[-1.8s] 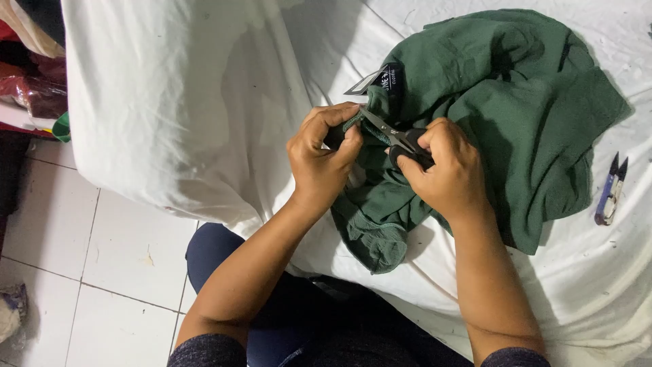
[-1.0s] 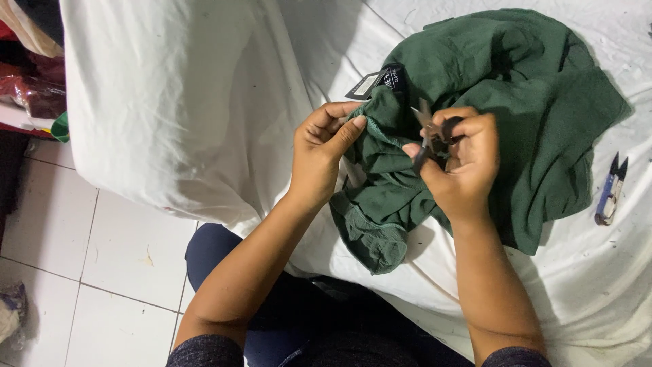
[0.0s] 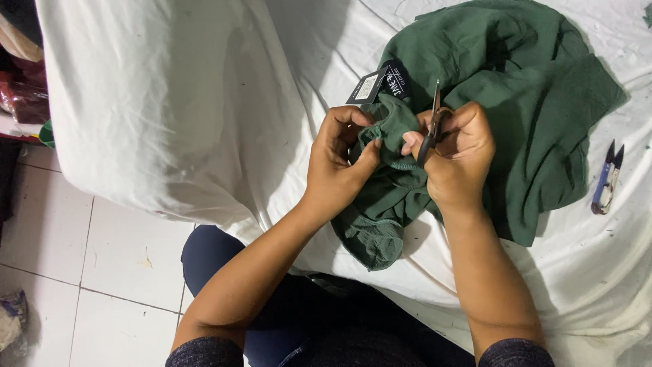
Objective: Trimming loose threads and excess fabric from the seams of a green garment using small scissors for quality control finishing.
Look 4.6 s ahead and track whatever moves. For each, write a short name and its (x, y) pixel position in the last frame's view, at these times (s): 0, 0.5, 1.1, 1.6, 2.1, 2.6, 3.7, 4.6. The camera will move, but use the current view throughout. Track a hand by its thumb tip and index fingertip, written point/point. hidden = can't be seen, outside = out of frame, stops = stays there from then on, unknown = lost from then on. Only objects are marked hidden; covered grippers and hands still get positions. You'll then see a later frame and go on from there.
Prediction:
green garment with hang tag: (487, 107) (489, 110) (484, 102) (484, 110) (484, 111) (488, 104) (482, 90) (487, 99)
black-handled scissors: (433, 124) (424, 119) (454, 139) (418, 148) (426, 147) (438, 140) (484, 113) (495, 130)
left hand: (379, 140)/(366, 125) (376, 131)/(378, 107) (378, 135)/(378, 110) (377, 133)/(374, 112) (371, 126)/(365, 108) (383, 133)/(380, 111) (386, 140)/(383, 127) (384, 136)/(393, 128)
right hand: (405, 131)/(442, 131) (405, 120)/(440, 123) (410, 141)/(450, 147) (392, 144)/(428, 150) (395, 146)/(425, 149) (409, 134)/(444, 137) (438, 115)/(473, 124) (446, 122)/(481, 130)

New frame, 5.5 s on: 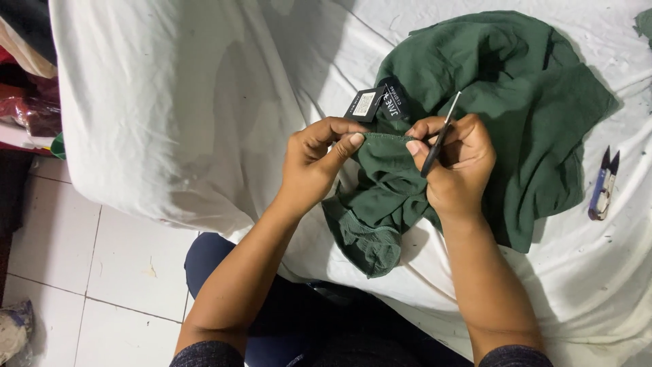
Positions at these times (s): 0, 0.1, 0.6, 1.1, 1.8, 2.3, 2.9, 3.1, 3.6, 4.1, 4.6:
black-handled scissors: (440, 138) (440, 137) (429, 169) (420, 154) (425, 156) (454, 136) (424, 152) (417, 152) (487, 124) (429, 157) (435, 165)
left hand: (360, 136)/(365, 132) (362, 138)/(366, 134) (364, 136)/(369, 136) (371, 139)/(378, 138) (367, 141)/(373, 140) (374, 145)/(382, 143) (372, 144)/(380, 143) (374, 148)/(380, 147) (367, 142)/(372, 142) (370, 144)/(376, 144) (373, 146)/(379, 146)
right hand: (405, 138)/(436, 142) (405, 139)/(433, 140) (400, 149)/(425, 164) (402, 142)/(431, 163) (405, 137)/(432, 163) (413, 136)/(442, 139) (405, 137)/(433, 158) (413, 142)/(433, 161) (444, 125)/(472, 135) (407, 140)/(433, 164) (415, 146)/(437, 167)

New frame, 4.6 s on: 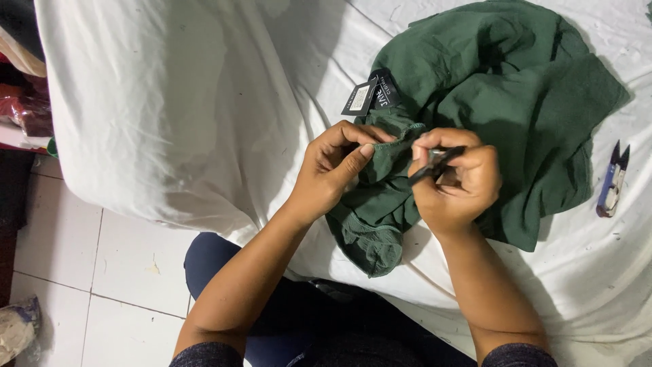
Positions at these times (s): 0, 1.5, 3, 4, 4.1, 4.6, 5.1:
black-handled scissors: (436, 163) (435, 134) (433, 142) (418, 148) (409, 146) (431, 178) (408, 164)
left hand: (371, 145)/(377, 144) (366, 138)/(382, 139) (346, 126)/(351, 126) (340, 136)/(345, 114) (358, 136)/(353, 118) (376, 155)/(361, 135) (388, 164)/(376, 150)
right hand: (415, 143)/(439, 165) (405, 136)/(435, 144) (402, 140)/(429, 144) (393, 150)/(421, 152) (388, 150)/(418, 157) (395, 157)/(423, 170) (389, 149)/(422, 170)

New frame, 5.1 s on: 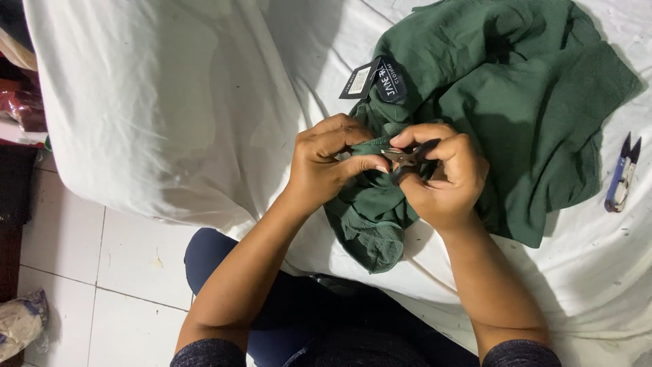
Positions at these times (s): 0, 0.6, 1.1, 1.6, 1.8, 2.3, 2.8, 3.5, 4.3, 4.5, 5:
green garment with hang tag: (486, 112) (488, 113) (487, 112) (487, 106) (489, 109) (487, 108) (491, 96) (460, 81) (481, 122) (406, 113) (441, 127)
black-handled scissors: (410, 160) (428, 160) (410, 160) (486, 147) (422, 145) (415, 139) (453, 115) (465, 106) (410, 81) (443, 4) (509, 110)
left hand: (389, 160)/(376, 146) (385, 155)/(374, 143) (378, 145)/(372, 135) (368, 134)/(364, 124) (373, 146)/(369, 131) (372, 143)/(368, 112) (326, 107)/(314, 97) (323, 112)/(296, 65) (261, 104)/(278, 47) (261, 108)/(251, 43) (330, 121)/(331, 97)
right hand: (390, 144)/(425, 167) (402, 146)/(435, 158) (397, 140)/(426, 167) (432, 139)/(460, 146) (400, 137)/(432, 146) (397, 135)/(432, 144) (415, 129)/(441, 131) (422, 114)/(447, 121) (397, 93)/(417, 83) (436, 27)/(446, 2) (484, 113)/(508, 133)

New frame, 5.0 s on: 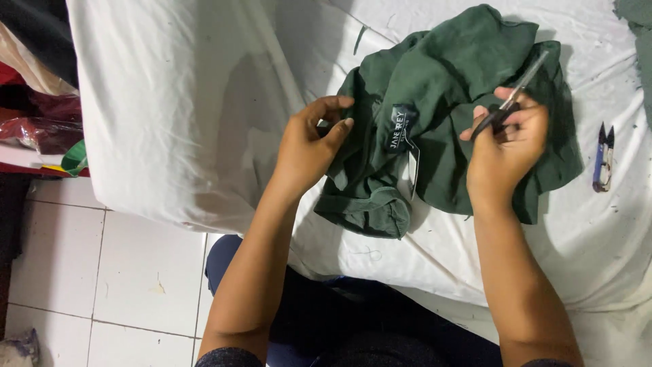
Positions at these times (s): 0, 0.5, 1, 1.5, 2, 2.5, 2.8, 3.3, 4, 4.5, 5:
green garment with hang tag: (448, 122) (458, 102) (438, 108) (438, 98) (435, 120) (436, 121) (439, 116) (423, 119) (429, 93) (438, 117) (432, 108)
black-handled scissors: (504, 105) (412, 114) (492, 94) (517, 38) (528, 120) (518, 119) (510, 97) (442, 96) (447, 118) (470, 93) (444, 106)
left hand: (349, 124)/(348, 103) (314, 101)/(317, 86) (344, 111)/(330, 90) (301, 87)/(301, 83) (295, 90)/(269, 71) (382, 135)/(383, 136) (340, 106)/(343, 121) (372, 123)/(361, 105) (352, 117)/(353, 103) (355, 126)/(359, 115) (394, 147)/(378, 128)
right hand: (482, 109)/(505, 124) (409, 125)/(427, 120) (463, 102)/(495, 113) (496, 35)/(535, 38) (501, 128)/(541, 136) (488, 134)/(524, 136) (482, 110)/(521, 114) (429, 100)/(462, 105) (422, 122)/(451, 125) (447, 102)/(480, 107) (422, 118)/(450, 121)

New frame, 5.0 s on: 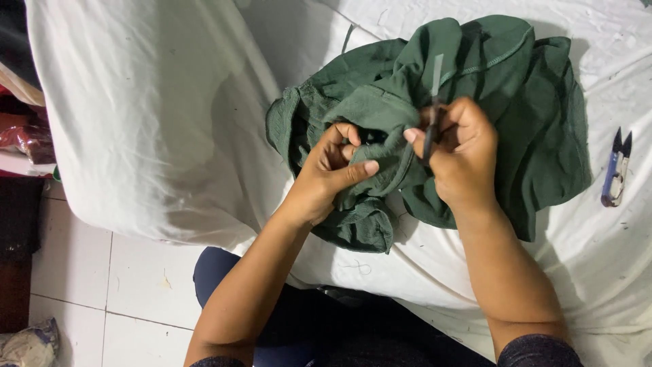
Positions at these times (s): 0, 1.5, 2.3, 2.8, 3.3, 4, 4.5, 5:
green garment with hang tag: (418, 120) (416, 129) (418, 129) (410, 130) (402, 128) (426, 109) (433, 104) (435, 107)
black-handled scissors: (432, 117) (454, 106) (464, 99) (453, 115) (438, 124) (406, 146) (418, 137) (408, 142)
left hand: (374, 164)/(359, 143) (347, 135)/(350, 130) (374, 181)/(348, 134) (323, 129)/(329, 136) (322, 130)/(330, 135) (366, 152)/(358, 129) (359, 149)/(341, 148) (375, 164)/(363, 136)
right hand: (408, 130)/(438, 134) (416, 119)/(446, 124) (424, 110)/(452, 117) (417, 112)/(450, 121) (406, 126)/(437, 134) (384, 145)/(419, 149) (393, 135)/(423, 145) (385, 142)/(420, 149)

